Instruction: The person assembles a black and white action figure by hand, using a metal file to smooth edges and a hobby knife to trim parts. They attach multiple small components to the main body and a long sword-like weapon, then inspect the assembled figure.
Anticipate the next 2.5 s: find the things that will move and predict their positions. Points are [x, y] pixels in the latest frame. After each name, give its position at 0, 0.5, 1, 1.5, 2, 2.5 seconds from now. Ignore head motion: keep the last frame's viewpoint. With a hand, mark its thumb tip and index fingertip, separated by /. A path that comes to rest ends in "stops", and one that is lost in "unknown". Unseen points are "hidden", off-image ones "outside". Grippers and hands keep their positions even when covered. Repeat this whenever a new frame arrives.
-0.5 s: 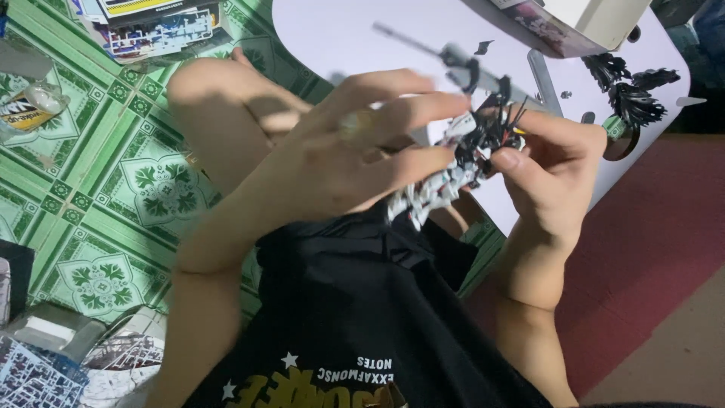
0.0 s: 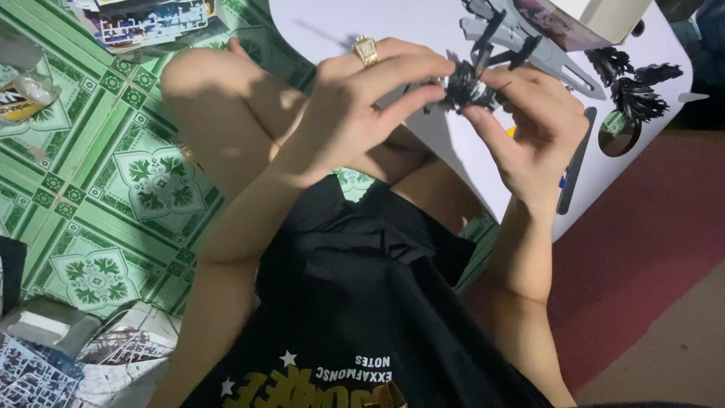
black and white action figure with long gray weapon: [464, 86] [453, 66] stops
left hand: [439, 93]/[446, 70] [431, 66]/[438, 45] [428, 63]/[434, 42] [426, 69]/[437, 46] [421, 68]/[439, 44] [419, 78]/[432, 39]
right hand: [464, 110]/[487, 78] [457, 89]/[477, 60] stops

